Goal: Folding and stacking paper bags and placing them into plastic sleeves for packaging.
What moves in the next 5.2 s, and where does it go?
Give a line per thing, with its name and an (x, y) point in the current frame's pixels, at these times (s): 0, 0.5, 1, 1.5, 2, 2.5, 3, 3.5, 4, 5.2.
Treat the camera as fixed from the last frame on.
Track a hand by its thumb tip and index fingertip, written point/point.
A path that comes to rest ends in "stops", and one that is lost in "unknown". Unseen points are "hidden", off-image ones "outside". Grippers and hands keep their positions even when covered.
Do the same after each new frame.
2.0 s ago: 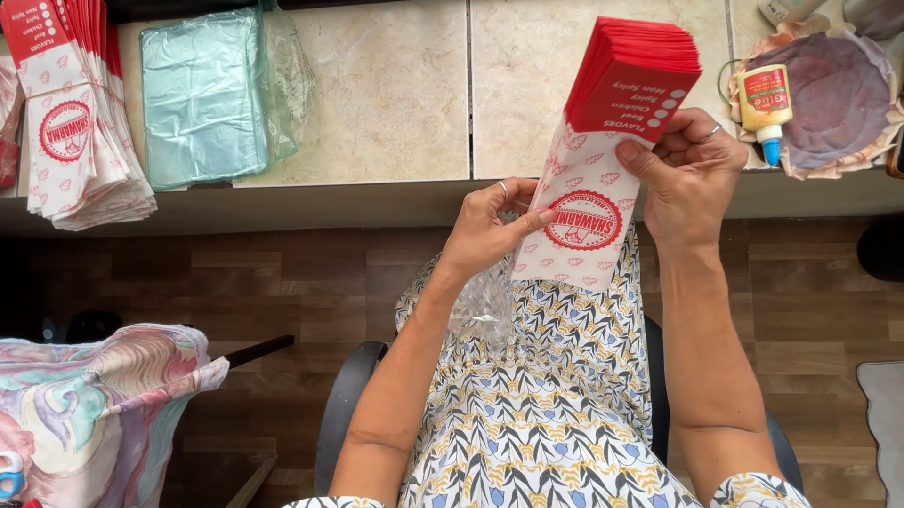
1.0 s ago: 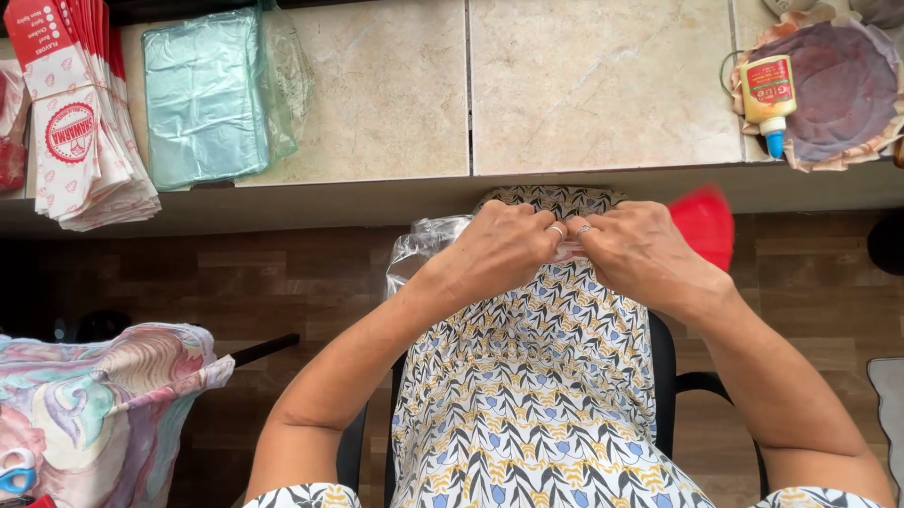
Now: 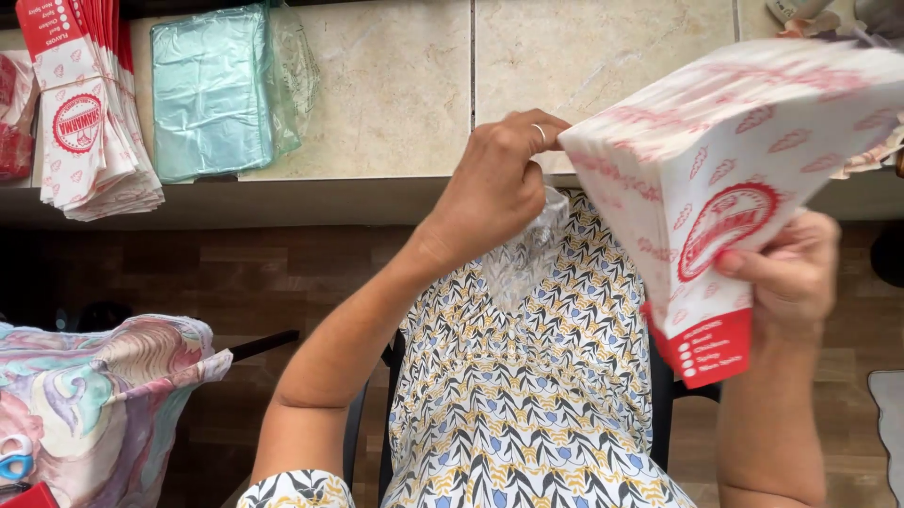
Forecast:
stack of red and white shawarma paper bags: (706, 219) (605, 244) (566, 314) (649, 286) (656, 256) (649, 261) (626, 224) (629, 210) (640, 194) (608, 196)
clear plastic sleeve: (525, 247) (514, 283) (560, 232) (555, 201) (470, 204) (475, 199) (577, 136) (629, 108) (626, 118) (593, 127)
left hand: (519, 159)/(569, 139) (576, 165)/(566, 176) (535, 236)/(529, 204) (499, 191)/(565, 112) (580, 276)/(614, 158) (592, 225)/(645, 188) (700, 257)/(715, 258) (604, 149)/(545, 134) (561, 169)/(547, 137) (668, 247)/(677, 238)
right hand: (721, 262)/(728, 229) (602, 279)/(598, 242) (621, 311)/(609, 305) (698, 310)/(723, 282) (688, 276)/(697, 230) (666, 266)/(662, 226) (661, 241)/(648, 215) (623, 221)/(639, 198) (657, 210)/(641, 198) (620, 215)/(634, 187)

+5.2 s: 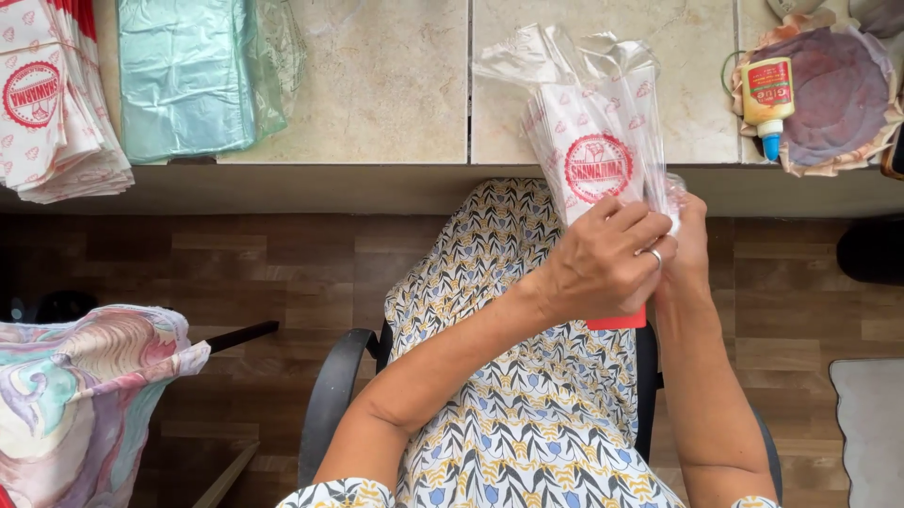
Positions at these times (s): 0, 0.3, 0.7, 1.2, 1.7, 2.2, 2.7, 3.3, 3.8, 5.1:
stack of red and white shawarma paper bags: (602, 190) (588, 188) (622, 169) (641, 160) (585, 143) (546, 87) (520, 77) (519, 86) (504, 87) (492, 81)
clear plastic sleeve: (590, 120) (575, 118) (630, 119) (647, 136) (597, 114) (539, 84) (525, 77) (519, 83) (511, 84) (497, 72)
left hand: (662, 243)/(672, 234) (668, 179)/(682, 160) (701, 243)/(708, 229) (604, 243)/(595, 239) (695, 156)/(730, 126) (654, 138)/(727, 56) (493, 85)/(478, 67) (573, 117)/(535, 83) (625, 50)/(603, 65) (400, 30)/(387, 14)
right hand: (612, 210)/(627, 182) (619, 192)/(632, 166) (640, 179)/(650, 157) (661, 166)/(660, 141) (633, 143)/(608, 126) (568, 92)/(559, 33) (526, 95)/(524, 80) (618, 95)/(611, 76) (614, 117)/(619, 114) (595, 79)/(610, 66)

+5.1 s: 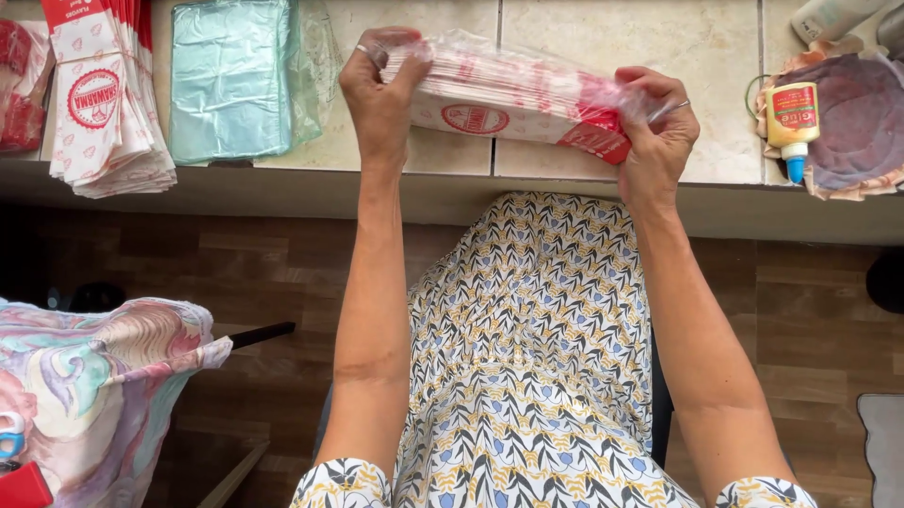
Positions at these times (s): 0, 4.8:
stack of red and white shawarma paper bags: (516, 102) (597, 65)
clear plastic sleeve: (520, 93) (598, 57)
left hand: (430, 53)/(419, 38) outside

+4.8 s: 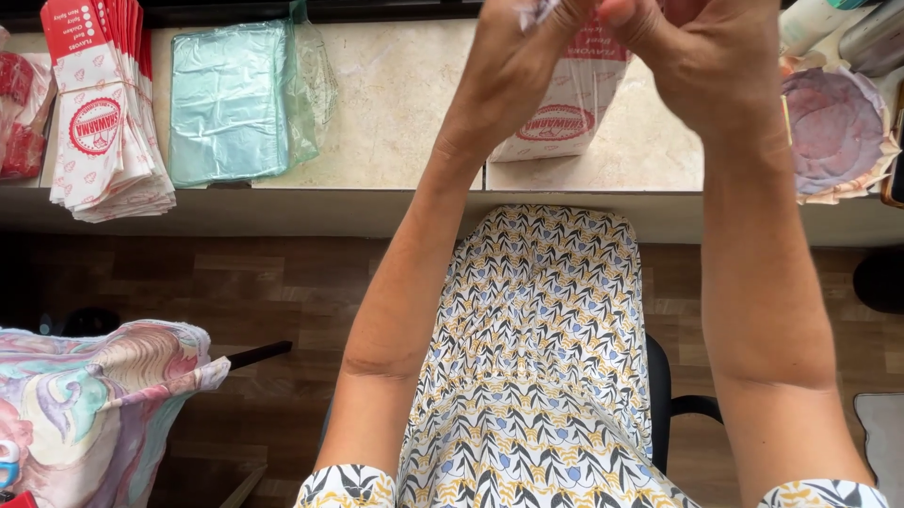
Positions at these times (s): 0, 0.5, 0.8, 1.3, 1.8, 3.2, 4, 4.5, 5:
stack of red and white shawarma paper bags: (572, 85) (567, 106) (564, 116) (561, 128) (565, 137) (560, 139) (576, 134) (566, 131) (560, 124)
clear plastic sleeve: (572, 78) (575, 92) (577, 99) (579, 108) (582, 117) (577, 118) (596, 112) (590, 110) (569, 109)

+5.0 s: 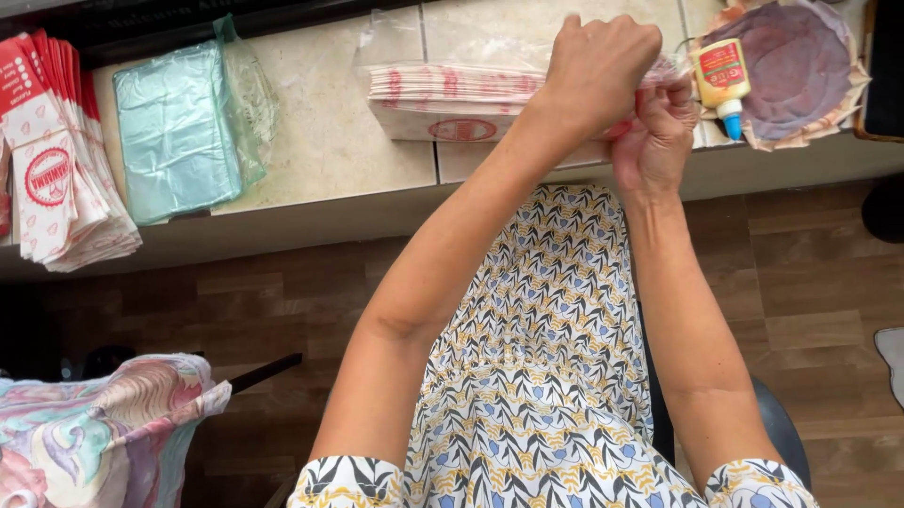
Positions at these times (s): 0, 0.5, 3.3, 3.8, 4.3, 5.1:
stack of red and white shawarma paper bags: (506, 102) (515, 100) (659, 39) (635, 32) (618, 26) (563, 89)
clear plastic sleeve: (511, 85) (522, 81) (662, 34) (636, 27) (617, 22) (582, 68)
left hand: (614, 82)/(635, 46) (670, 58)/(637, 72) (500, 211)/(460, 157) unknown
right hand: (645, 84)/(664, 82) (726, 92)/(684, 20) unknown

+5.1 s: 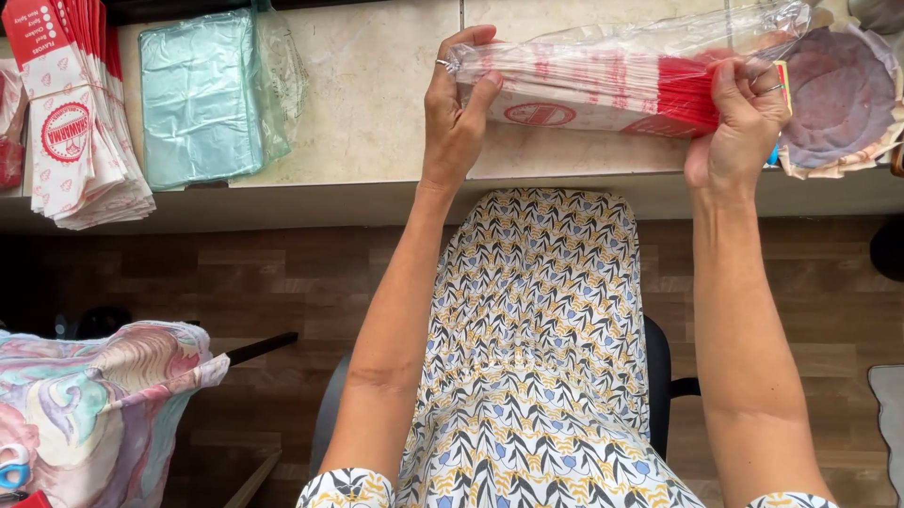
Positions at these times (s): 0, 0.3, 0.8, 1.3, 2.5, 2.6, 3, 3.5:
stack of red and white shawarma paper bags: (593, 92) (599, 89) (599, 91) (590, 107) (556, 111) stops
clear plastic sleeve: (614, 73) (621, 71) (619, 73) (604, 82) (563, 92) (565, 89) (567, 87) (574, 88)
left hand: (497, 75)/(492, 35) (499, 66)/(498, 39) (501, 49)/(494, 40) (470, 31)/(470, 40) (468, 115)/(438, 46) (467, 114)/(441, 54) (464, 102)/(438, 51) (447, 92)/(432, 53)
right hand: (724, 60)/(734, 71) (724, 61)/(732, 70) (723, 64)/(730, 72) (721, 66)/(712, 78) (723, 71)/(723, 76) (723, 69)/(718, 79) (710, 72)/(702, 83) (696, 77)/(704, 83)

